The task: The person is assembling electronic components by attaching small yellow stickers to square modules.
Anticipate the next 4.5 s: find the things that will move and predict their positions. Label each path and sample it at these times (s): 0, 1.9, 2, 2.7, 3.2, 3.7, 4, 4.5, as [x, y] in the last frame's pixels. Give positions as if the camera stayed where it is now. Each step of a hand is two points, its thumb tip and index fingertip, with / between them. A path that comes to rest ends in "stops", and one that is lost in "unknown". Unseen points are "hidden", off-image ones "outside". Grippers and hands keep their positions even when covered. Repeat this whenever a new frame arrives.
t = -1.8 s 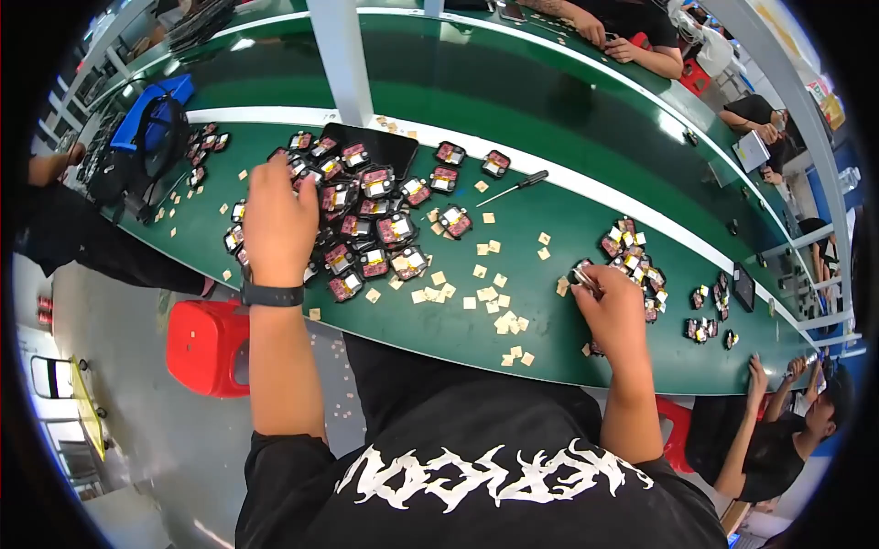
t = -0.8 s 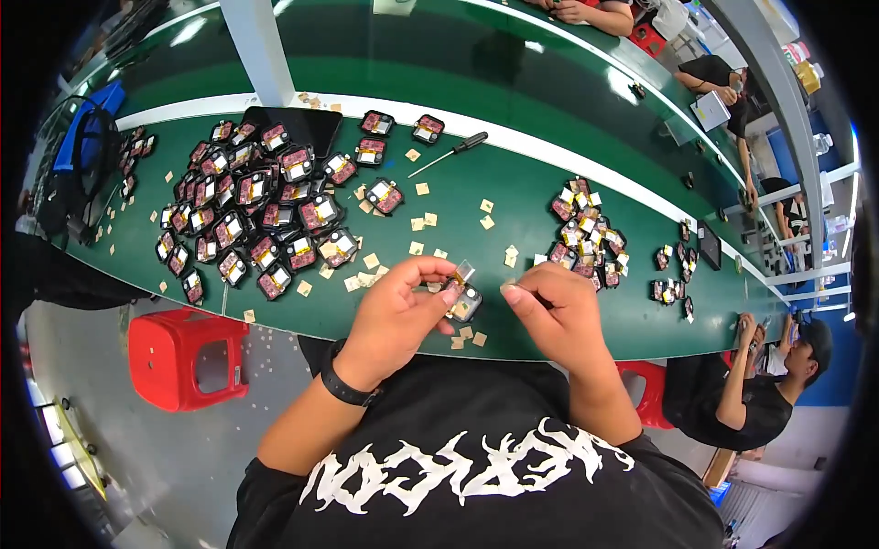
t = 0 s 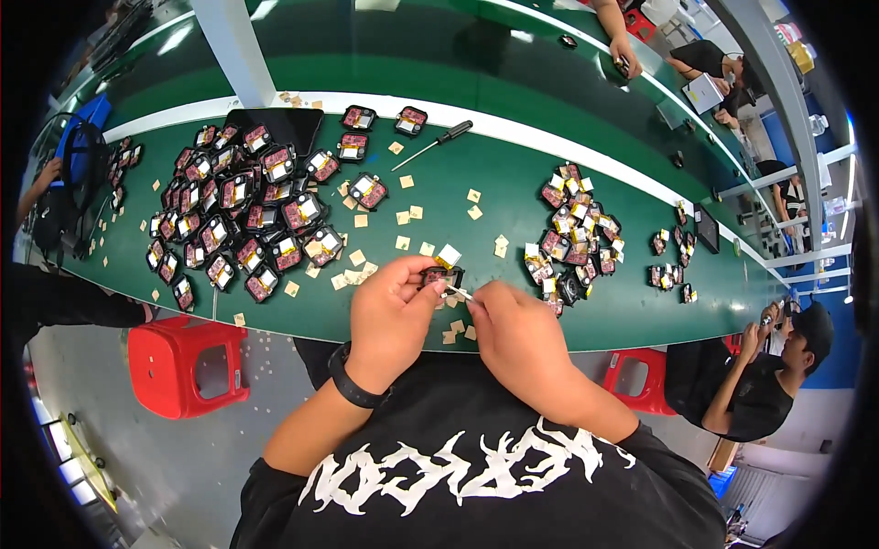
metal tweezers: [461, 292] hidden hidden hidden [472, 255] hidden hidden hidden
black square module with red circuit board: [441, 281] [424, 277] [423, 277] [422, 272] [423, 275] [430, 275] [436, 290] [442, 291]
left hand: [437, 284]/[435, 265] [424, 283]/[414, 272] [424, 283]/[415, 273] [424, 281]/[415, 270] [422, 287]/[417, 273] [433, 292]/[428, 266] [434, 302]/[436, 277] [432, 310]/[445, 268]
right hand: [476, 309]/[484, 305] [443, 291]/[449, 286] [443, 289]/[449, 286] [437, 279]/[436, 278] [433, 272]/[444, 269] [437, 270]/[447, 270] [443, 287]/[455, 288] [450, 289]/[461, 288]

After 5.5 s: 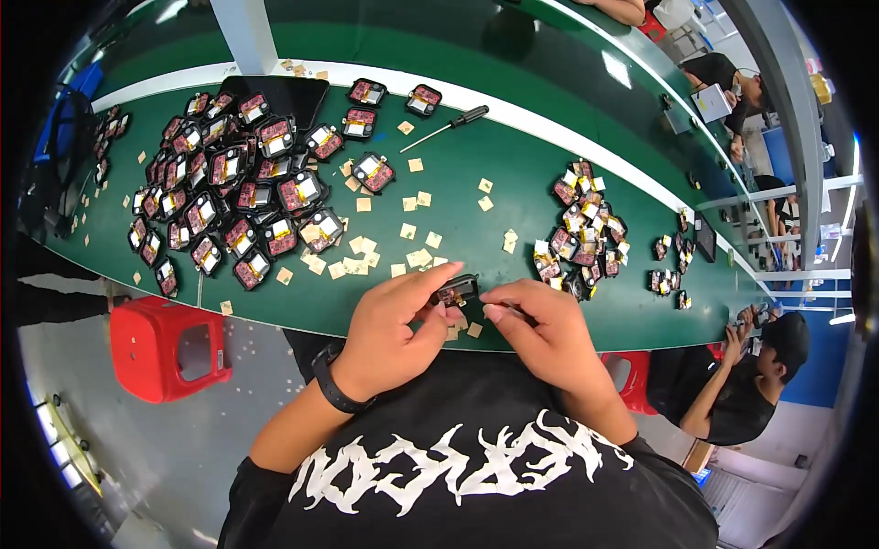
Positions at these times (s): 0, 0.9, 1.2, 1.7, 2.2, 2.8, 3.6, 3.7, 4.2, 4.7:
metal tweezers: [511, 309] [457, 327] [576, 204] [554, 209] [452, 300] [488, 272] [468, 281] [471, 281] hidden hidden
black square module with red circuit board: [455, 291] [459, 280] [359, 235] [178, 147] hidden hidden hidden hidden hidden hidden
black square module with red circuit board: hidden hidden hidden [554, 201] [447, 278] [432, 277] [441, 284] [442, 283] [441, 290] [446, 293]
left hand: [432, 310]/[459, 266] [436, 296]/[456, 267] [340, 256]/[341, 215] [185, 163]/[172, 153] [430, 280]/[455, 249] [442, 292]/[446, 244] [444, 300]/[448, 252] [443, 298]/[449, 254] [447, 299]/[460, 262] [446, 304]/[457, 266]
right hand: [493, 315]/[486, 297] [467, 318]/[463, 307] [560, 214]/[571, 203] [552, 217]/[551, 207] [466, 314]/[465, 292] [489, 286]/[500, 277] [470, 296]/[481, 299] [468, 297]/[481, 301] [467, 290]/[466, 267] [472, 299]/[478, 291]

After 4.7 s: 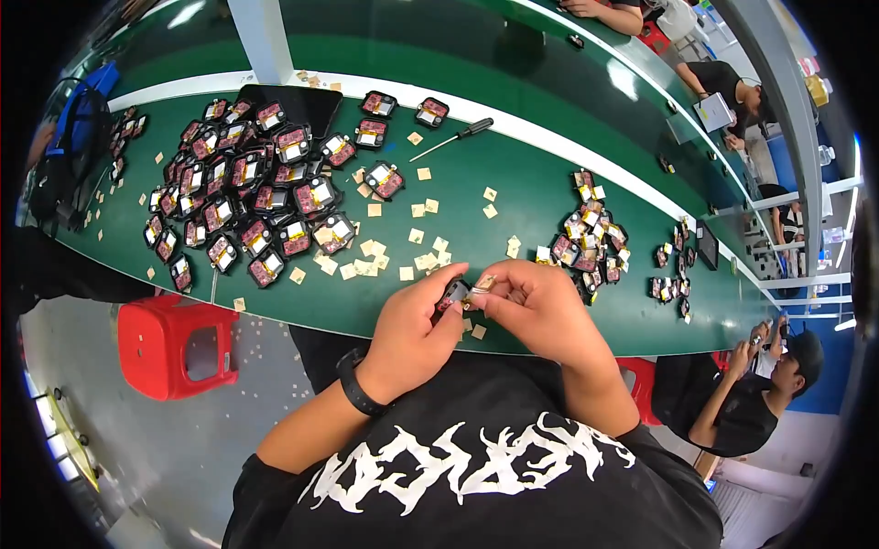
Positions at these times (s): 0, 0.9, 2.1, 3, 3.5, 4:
metal tweezers: hidden hidden [507, 263] [491, 333] [578, 273] [575, 223]
black square module with red circuit board: [453, 295] [447, 293] [452, 291] [465, 301] [404, 277] [234, 158]
left hand: [453, 305]/[464, 269] [448, 307]/[462, 269] [452, 300]/[457, 271] [444, 322]/[470, 278] [395, 287]/[396, 252] [232, 154]/[226, 138]
right hand: [478, 301]/[484, 294] [460, 297]/[462, 294] [483, 294]/[487, 286] [500, 314]/[486, 300] [563, 276]/[573, 264] [565, 231]/[582, 234]

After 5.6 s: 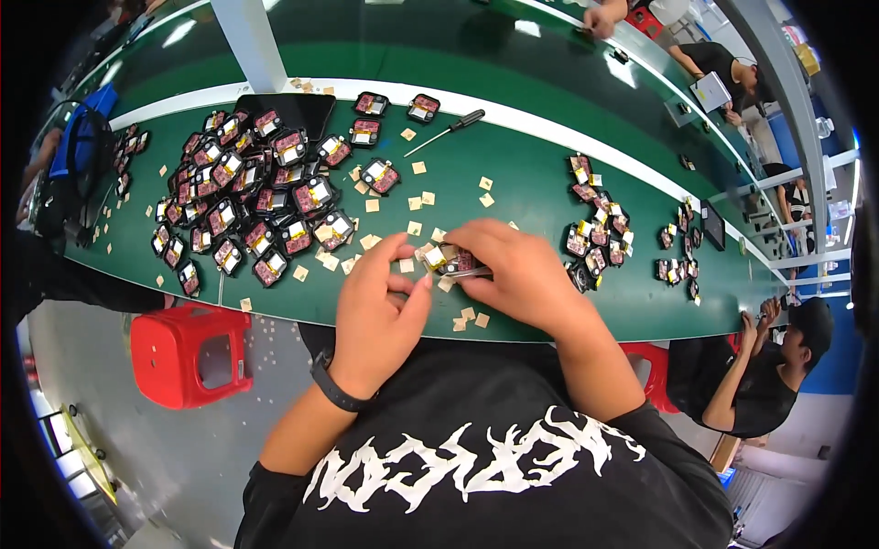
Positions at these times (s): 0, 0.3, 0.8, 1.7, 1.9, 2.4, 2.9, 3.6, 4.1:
metal tweezers: [470, 273] [461, 267] [482, 278] [447, 279] hidden hidden hidden hidden hidden
black square module with red circuit board: [456, 261] [419, 270] [420, 279] [427, 284] [435, 286] [433, 286] [438, 287] [436, 290] [429, 292]
left hand: [421, 282]/[405, 236] [414, 273]/[417, 237] [427, 286]/[428, 257] [435, 293]/[442, 260] [438, 296]/[441, 253] [438, 293]/[440, 254] [435, 300]/[444, 254] [434, 305]/[436, 260] [429, 307]/[436, 261]
right hand: [464, 281]/[455, 240] [449, 285]/[450, 258] [463, 285]/[492, 290] [457, 294]/[467, 289] [463, 286]/[469, 269] [455, 291]/[461, 281] [460, 295]/[460, 284] [451, 296]/[451, 293] [432, 291]/[451, 280]

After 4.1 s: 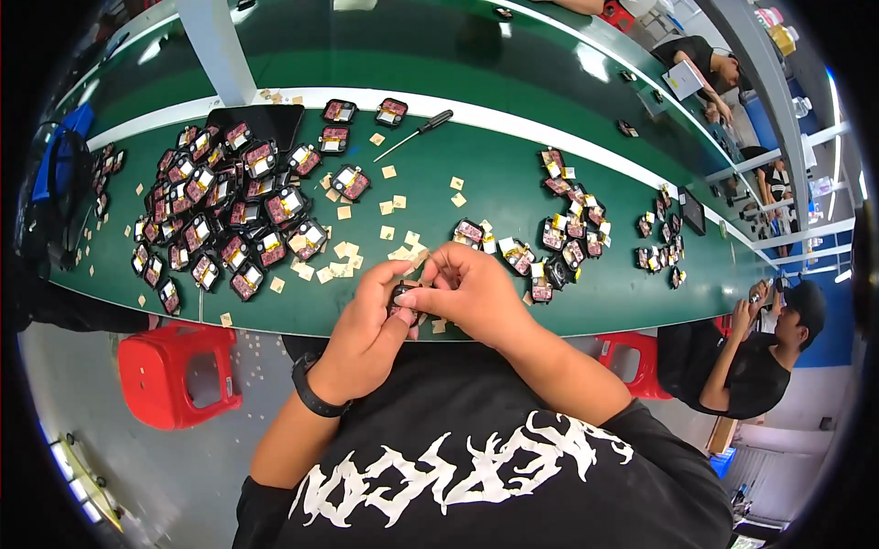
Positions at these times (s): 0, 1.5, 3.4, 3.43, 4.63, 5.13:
metal tweezers: hidden hidden [464, 287] [466, 289] [435, 287] [433, 260]
black square module with red circuit board: [405, 298] [419, 328] hidden hidden hidden hidden
black square module with red circuit board: [468, 235] [468, 235] [392, 281] [393, 280] [398, 282] [403, 280]
left hand: [406, 313]/[409, 266] [405, 361]/[420, 284] [393, 284]/[396, 256] [393, 284]/[395, 257] [387, 275]/[397, 262] [397, 285]/[400, 266]
right hand: [408, 296]/[427, 284] [431, 327]/[444, 324] [449, 290]/[466, 298] [450, 291]/[468, 299] [431, 296]/[430, 286] [417, 279]/[419, 255]

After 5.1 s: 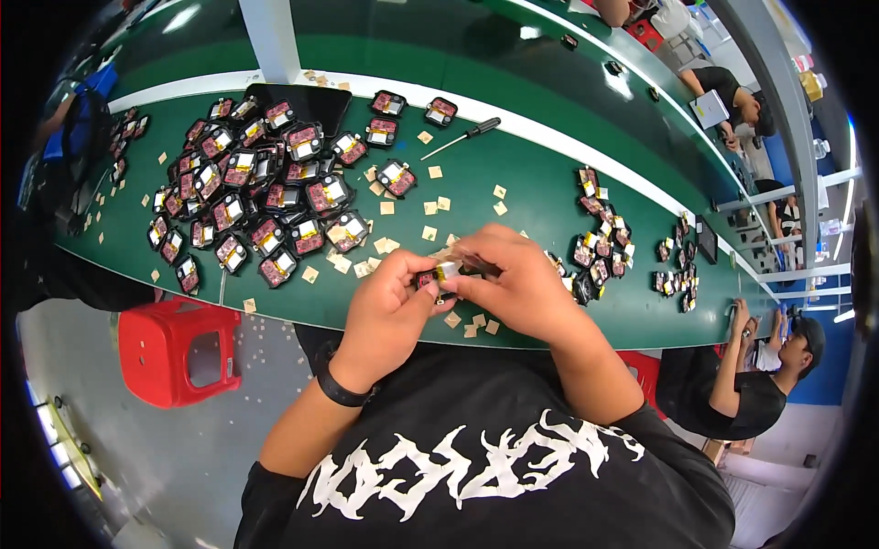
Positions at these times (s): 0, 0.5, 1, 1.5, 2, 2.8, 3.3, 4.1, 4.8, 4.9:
metal tweezers: [474, 265] [486, 285] [479, 292] hidden hidden hidden hidden hidden [524, 362] [505, 380]
black square module with red circuit board: [438, 281] [430, 281] [426, 281] [429, 278] [432, 283] [441, 287] [450, 302] [377, 266] hidden hidden
black square module with red circuit board: [550, 268] [550, 268] [550, 268] [550, 268] [550, 268] [550, 268] [550, 268] [527, 295] [498, 329] [476, 332]
left hand: [434, 286]/[439, 267] [432, 287]/[429, 265] [430, 286]/[425, 267] [428, 287]/[430, 267] [427, 295]/[430, 272] [442, 301]/[447, 275] [443, 317]/[457, 285] [364, 274]/[361, 258] [447, 270]/[462, 258] [458, 286]/[480, 277]
right hand: [456, 282]/[460, 258] [458, 301]/[455, 284] [452, 297]/[453, 288] [446, 287]/[447, 287] [440, 283]/[452, 283] [457, 290]/[458, 295] [459, 306]/[463, 312] [507, 291]/[522, 260] [506, 339]/[503, 314] [497, 349]/[490, 333]

